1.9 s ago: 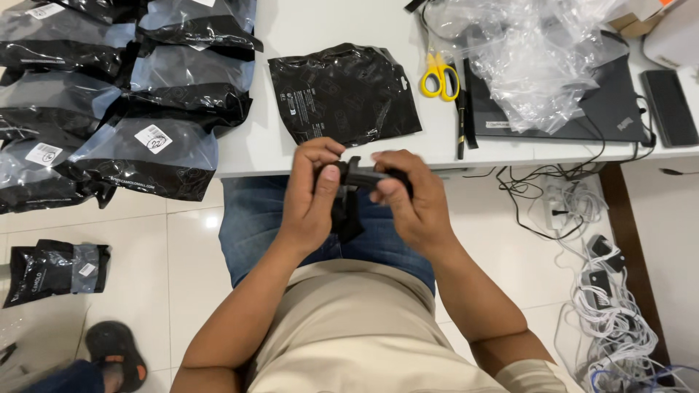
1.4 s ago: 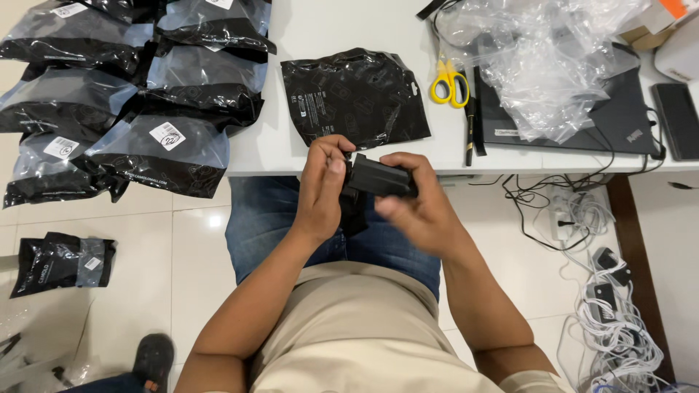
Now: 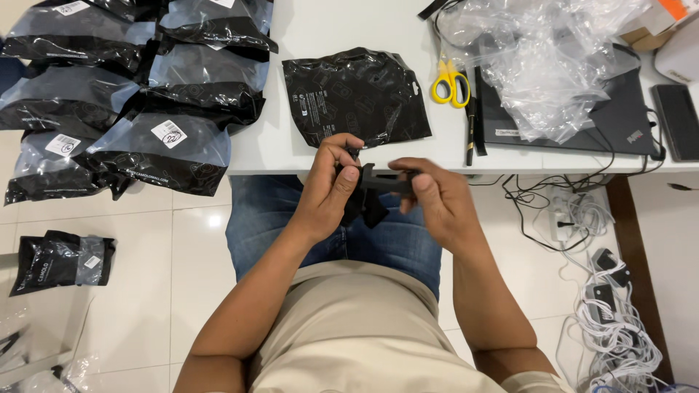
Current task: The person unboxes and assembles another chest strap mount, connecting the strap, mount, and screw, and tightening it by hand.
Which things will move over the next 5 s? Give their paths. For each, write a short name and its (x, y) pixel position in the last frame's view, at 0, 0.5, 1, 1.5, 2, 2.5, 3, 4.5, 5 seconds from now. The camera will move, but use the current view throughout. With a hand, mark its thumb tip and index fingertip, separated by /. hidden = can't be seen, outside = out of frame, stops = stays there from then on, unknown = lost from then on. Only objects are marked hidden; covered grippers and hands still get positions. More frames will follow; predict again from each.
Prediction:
black strap mount with phone clamp: (369, 186) (374, 183) (370, 184) (373, 184) (368, 186) (366, 186) (363, 187) (383, 174) (402, 178)
left hand: (349, 163)/(350, 168) (356, 165)/(353, 167) (348, 159)/(351, 170) (354, 164)/(360, 168) (353, 161)/(357, 173) (344, 152)/(358, 160) (342, 151)/(348, 170) (382, 194)/(378, 139) (396, 179)/(401, 153)
right hand: (420, 174)/(393, 167) (424, 174)/(397, 157) (404, 191)/(401, 154) (416, 179)/(399, 180) (400, 188)/(396, 174) (394, 190)/(397, 166) (388, 192)/(392, 168) (411, 171)/(419, 141) (429, 144)/(437, 124)

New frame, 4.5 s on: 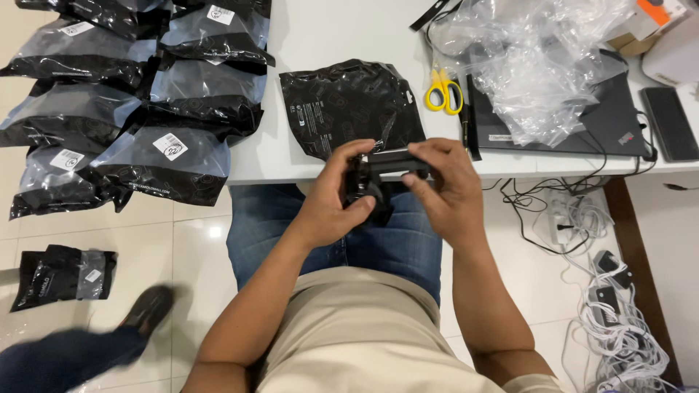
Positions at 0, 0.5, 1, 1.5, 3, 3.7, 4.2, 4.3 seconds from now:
black strap mount with phone clamp: (377, 180) (397, 183) (424, 192) (381, 191) (374, 177) (371, 176) stops
left hand: (377, 199)/(372, 146) (390, 185)/(395, 159) (396, 170)/(403, 142) (381, 150)/(402, 141) (366, 173)/(371, 151) (363, 164)/(365, 142) (350, 164)/(365, 136) (351, 161)/(364, 135)
right hand: (404, 177)/(411, 147) (421, 149)/(428, 131) (409, 141)/(416, 118) (412, 130)/(402, 119) (375, 168)/(379, 155) (371, 153)/(383, 149) stops

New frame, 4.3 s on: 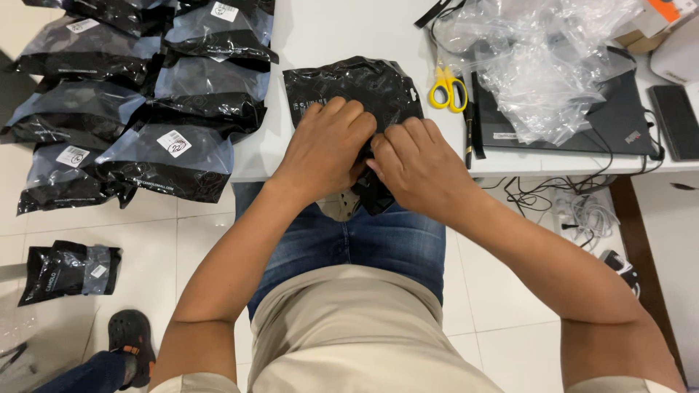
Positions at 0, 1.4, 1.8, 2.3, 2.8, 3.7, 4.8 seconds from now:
black strap mount with phone clamp: (369, 177) (378, 166) (373, 162) (374, 166) (387, 141) (388, 151) (380, 162)
left hand: (353, 160)/(366, 134) (359, 132)/(370, 122) (358, 147)/(364, 123) (355, 144)/(369, 119) (368, 128)/(372, 113) (361, 139)/(373, 123) (381, 182)/(371, 133)
right hand: (371, 156)/(383, 148) (387, 136)/(385, 135) (376, 143)/(376, 121) (378, 141)/(391, 131) (368, 165)/(422, 95) (374, 172)/(407, 110) (385, 144)/(394, 129)

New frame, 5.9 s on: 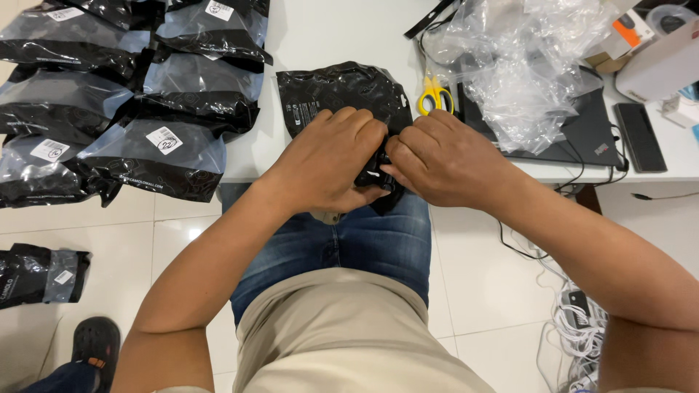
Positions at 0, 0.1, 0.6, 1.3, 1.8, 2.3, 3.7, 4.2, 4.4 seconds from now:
black strap mount with phone clamp: (378, 172) (377, 172) (382, 161) (392, 155) (383, 142) (385, 149) (391, 169) (405, 180) (395, 158)
left hand: (378, 195)/(375, 144) (378, 193)/(375, 141) (357, 151)/(374, 139) (379, 162)/(371, 119) (379, 129)/(358, 132) (377, 137)/(386, 118) (392, 146)/(389, 139) (403, 131)/(407, 126) (395, 188)/(354, 142)
right hand: (385, 166)/(399, 150) (384, 165)/(400, 151) (363, 205)/(388, 102) (368, 195)/(403, 120) (400, 150)/(459, 98) (389, 177)/(406, 136) (391, 193)/(394, 141) (422, 177)/(415, 146) (443, 160)/(428, 132)

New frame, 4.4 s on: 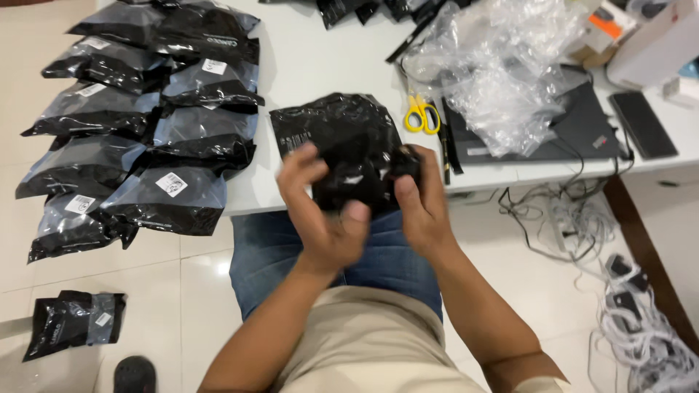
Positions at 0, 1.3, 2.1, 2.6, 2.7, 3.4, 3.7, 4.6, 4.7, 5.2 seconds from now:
black strap mount with phone clamp: (366, 178) (379, 216) (361, 181) (365, 183) (364, 183) (374, 179) (370, 182) (375, 155) (360, 155) (373, 111)
left hand: (362, 206)/(325, 168) (368, 208)/(378, 199) (360, 204)/(360, 165) (355, 201)/(364, 174) (352, 199)/(362, 174) (358, 171)/(350, 158) (363, 174)/(367, 175) (356, 217)/(354, 182) (345, 217)/(346, 177) (322, 189)/(325, 176)
right hand: (413, 175)/(400, 150) (416, 180)/(396, 192) (377, 187)/(387, 172) (386, 191)/(385, 184) (386, 188)/(385, 185) (380, 144)/(367, 134) (359, 135)/(353, 130) (399, 93)/(392, 93) (393, 85)/(387, 90) (396, 20)/(385, 26)

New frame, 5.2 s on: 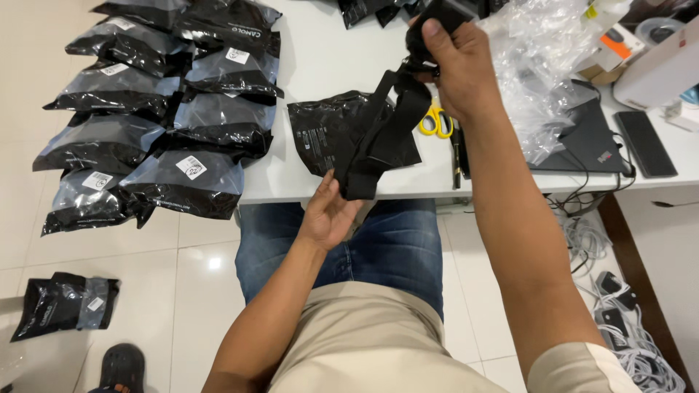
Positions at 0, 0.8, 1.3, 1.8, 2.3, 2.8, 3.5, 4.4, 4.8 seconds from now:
black strap mount with phone clamp: (393, 109) (394, 95) (368, 112) (344, 135) (394, 144) (408, 146) (388, 148) (365, 115) (383, 64)
left hand: (336, 182)/(339, 170) (332, 63)/(386, 112) (343, 77)/(347, 56) (372, 75)/(385, 65) (381, 161)/(380, 66) (389, 130)/(396, 77) (400, 143)/(407, 91) (393, 82)/(390, 23) (380, 17)/outside
right hand: (427, 22)/(413, 28) outside (407, 80)/(397, 89) (359, 141)/(360, 109) (389, 94)/(385, 97) (387, 99)/(392, 112) (389, 106)/(386, 117) (401, 75)/(390, 84) (439, 28)/(405, 44)

